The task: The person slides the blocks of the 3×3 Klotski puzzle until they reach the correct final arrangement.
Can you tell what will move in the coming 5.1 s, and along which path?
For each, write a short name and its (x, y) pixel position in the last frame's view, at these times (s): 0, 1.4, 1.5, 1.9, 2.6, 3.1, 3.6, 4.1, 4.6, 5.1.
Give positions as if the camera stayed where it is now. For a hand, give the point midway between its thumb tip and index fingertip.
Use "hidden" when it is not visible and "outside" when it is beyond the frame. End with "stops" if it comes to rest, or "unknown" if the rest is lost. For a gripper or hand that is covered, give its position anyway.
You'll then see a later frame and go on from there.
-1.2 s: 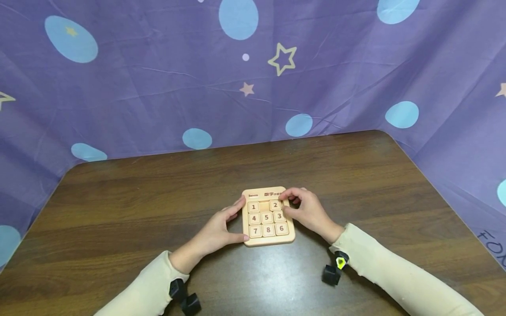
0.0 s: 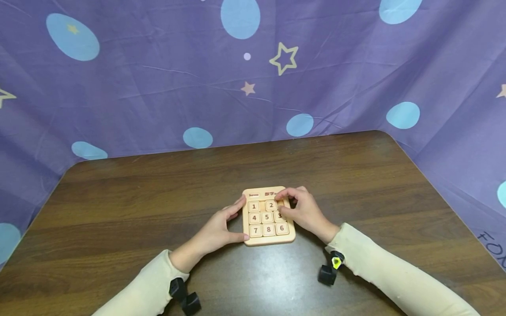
right hand: (272, 204) (268, 205) (268, 205) (266, 204) (267, 206) (274, 213) (276, 215) (276, 215) (276, 213) (275, 210)

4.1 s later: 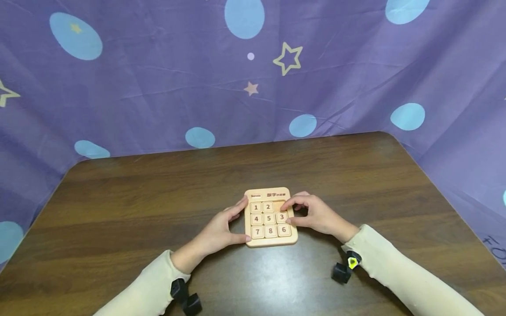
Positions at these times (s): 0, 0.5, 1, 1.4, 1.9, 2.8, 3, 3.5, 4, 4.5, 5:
wooden number 3 tile: (281, 217) (281, 216) (281, 212) (280, 209) (280, 206) stops
wooden number 6 tile: (284, 230) (284, 230) (284, 230) (284, 230) (284, 230) (284, 230) (284, 230) (284, 229) (283, 227) (282, 222) (282, 218)
right hand: (278, 216) (278, 215) (278, 212) (278, 209) (277, 206) (277, 213) (279, 221) (279, 228) (278, 226) (278, 222) (277, 218)

